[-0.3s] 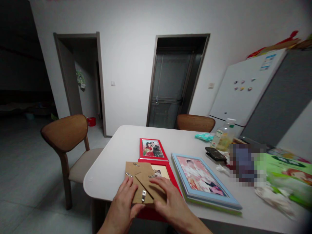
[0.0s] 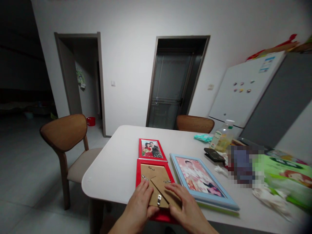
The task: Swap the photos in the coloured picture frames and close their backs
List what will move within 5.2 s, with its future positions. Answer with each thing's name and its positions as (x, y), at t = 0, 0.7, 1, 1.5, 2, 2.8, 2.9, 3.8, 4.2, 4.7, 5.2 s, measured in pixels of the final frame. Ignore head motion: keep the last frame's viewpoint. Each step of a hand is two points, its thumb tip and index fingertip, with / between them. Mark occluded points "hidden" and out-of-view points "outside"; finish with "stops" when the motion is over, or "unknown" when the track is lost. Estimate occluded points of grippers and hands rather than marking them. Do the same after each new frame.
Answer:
red picture frame (purple wedding photo): (157, 187) (160, 188) (158, 187) (158, 188) (158, 186) (154, 186) (154, 186) (154, 188) (157, 187) (159, 167) (199, 160)
left hand: (154, 210)/(154, 189) (155, 223)/(151, 197) (154, 222)/(149, 190) (153, 222)/(149, 194) (154, 222)/(149, 206) (153, 225)/(149, 194) (153, 224)/(149, 192) (154, 224)/(148, 193) (159, 229)/(159, 200) (158, 184)/(154, 179) (190, 174)/(179, 157)
right hand: (174, 207)/(164, 188) (168, 186)/(164, 183) (168, 184)/(165, 186) (171, 186)/(165, 182) (162, 212)/(156, 209) (157, 200)/(151, 196) (151, 187)/(146, 186) (150, 164)/(151, 166) (155, 161)/(154, 165) (162, 176)/(155, 176) (210, 161)/(206, 154)

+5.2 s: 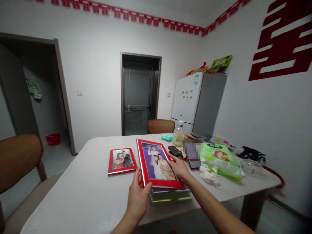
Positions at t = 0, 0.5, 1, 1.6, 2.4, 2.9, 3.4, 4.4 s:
red picture frame (purple wedding photo): (158, 162) (162, 173) (164, 174) stops
purple wedding photo with cream printed back: (158, 162) (162, 172) (164, 174) stops
red picture frame (red-dress couple photo): (122, 160) (122, 160) (122, 176) (112, 173) (115, 196) stops
photo of couple in red dress and dark suit: (122, 159) (122, 159) (122, 174) hidden hidden hidden hidden hidden
left hand: (149, 180)/(141, 164) (149, 182)/(144, 173) (129, 203)/(125, 186) (103, 191)/(106, 175) (95, 224)/(95, 207) (103, 232)/(106, 217) (102, 233)/(104, 208) outside/(104, 208)
right hand: (168, 160)/(166, 154) (174, 168)/(171, 164) (137, 181)/(134, 173) (129, 188)/(125, 178) (121, 208)/(118, 202) (111, 211)/(108, 209) (128, 184)/(126, 186) (113, 178)/(112, 178)

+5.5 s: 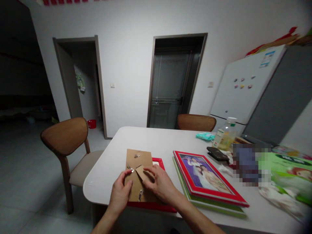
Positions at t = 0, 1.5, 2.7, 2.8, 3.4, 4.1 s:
red picture frame (red-dress couple photo): (156, 185) (153, 177) (154, 182) stops
photo of couple in red dress and dark suit: hidden (148, 170) (135, 177) (132, 175) (148, 174) (157, 177)
brown backing board with stand: (139, 174) (110, 178) stops
left hand: (132, 179)/(131, 171) (155, 183)/(161, 171) (126, 192)/(130, 179) (133, 196)/(138, 178) (138, 176)/(135, 167) (143, 200)/(146, 185)
right hand: (146, 179)/(143, 169) (163, 168)/(165, 156) (150, 176)/(148, 167) unknown

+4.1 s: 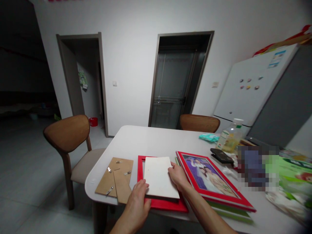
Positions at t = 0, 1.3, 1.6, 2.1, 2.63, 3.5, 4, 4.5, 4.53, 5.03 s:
photo of couple in red dress and dark suit: (160, 177) (156, 180) (156, 180) (154, 179) (156, 181) (156, 181) hidden hidden hidden hidden
brown backing board with stand: (117, 178) (117, 178) (117, 178) (117, 178) (119, 178) (163, 179) (159, 177) stops
left hand: (145, 200)/(148, 185) (148, 210)/(152, 200) (144, 211)/(152, 200) (140, 206)/(149, 198) (111, 201)/(113, 184) (144, 195)/(145, 183) (148, 195)/(150, 188) (155, 206)/(153, 194) (155, 206)/(153, 194) (153, 208)/(151, 186)
right hand: (169, 170)/(164, 161) (163, 174)/(164, 167) (167, 176)/(166, 168) (166, 179)/(166, 171) (126, 190)/(127, 178) (166, 193)/(157, 176) (167, 190)/(160, 183) (164, 189)/(159, 182) (164, 188)/(159, 182) (164, 177)/(163, 178)

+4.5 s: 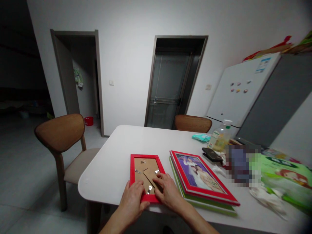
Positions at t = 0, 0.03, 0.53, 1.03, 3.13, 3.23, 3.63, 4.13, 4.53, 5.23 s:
red picture frame (purple wedding photo): (200, 175) (200, 175) (200, 175) (200, 175) (200, 175) (200, 175) (200, 175) (200, 175) (195, 188) (151, 159)
red picture frame (red-dress couple photo): (148, 177) (148, 178) (149, 178) (148, 179) hidden (148, 182) (173, 161) (208, 170) (195, 168) (151, 145)
photo of couple in red dress and dark suit: hidden hidden hidden hidden hidden hidden (174, 156) (207, 169) (195, 167) (151, 145)
light blue picture frame with photo: hidden hidden hidden hidden hidden hidden hidden hidden (199, 195) (151, 163)
green picture frame: (209, 206) (209, 206) (209, 206) (209, 206) (209, 206) (209, 206) (209, 206) (209, 206) (198, 199) (151, 167)
left hand: (148, 204)/(147, 193) (148, 204)/(146, 193) (146, 206)/(145, 184) (145, 206)/(145, 187) unknown
right hand: (157, 187)/(152, 181) (157, 186)/(153, 180) (158, 176)/(157, 176) (154, 194)/(148, 188) (157, 160)/(154, 162) (166, 162)/(164, 161) (183, 168)/(179, 160) (218, 172)/(211, 164) (211, 175)/(203, 167) (162, 149)/(160, 146)

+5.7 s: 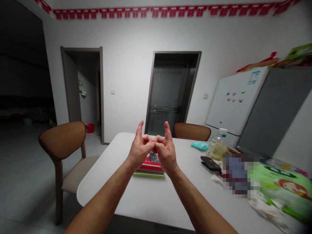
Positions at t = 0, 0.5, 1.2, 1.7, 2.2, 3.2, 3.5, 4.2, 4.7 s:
red picture frame (red-dress couple photo): (152, 159) (152, 159) (149, 154) (159, 176) (158, 210) (151, 195) (151, 195) (149, 195) (148, 195)
photo of couple in red dress and dark suit: (153, 157) (153, 157) (148, 153) (161, 175) hidden hidden hidden hidden hidden
brown backing board with stand: hidden hidden hidden hidden (158, 206) (152, 194) (151, 194) (148, 194) (148, 194)
left hand: (155, 143)/(141, 122) (139, 136)/(145, 153) (137, 159)/(142, 174) (156, 174)/(155, 173) outside/(180, 223) (152, 209)/(151, 193) (135, 192)/(135, 180) stops
right hand: (155, 144)/(166, 123) (161, 140)/(157, 152) (146, 167)/(147, 162) (163, 163)/(162, 157) unknown

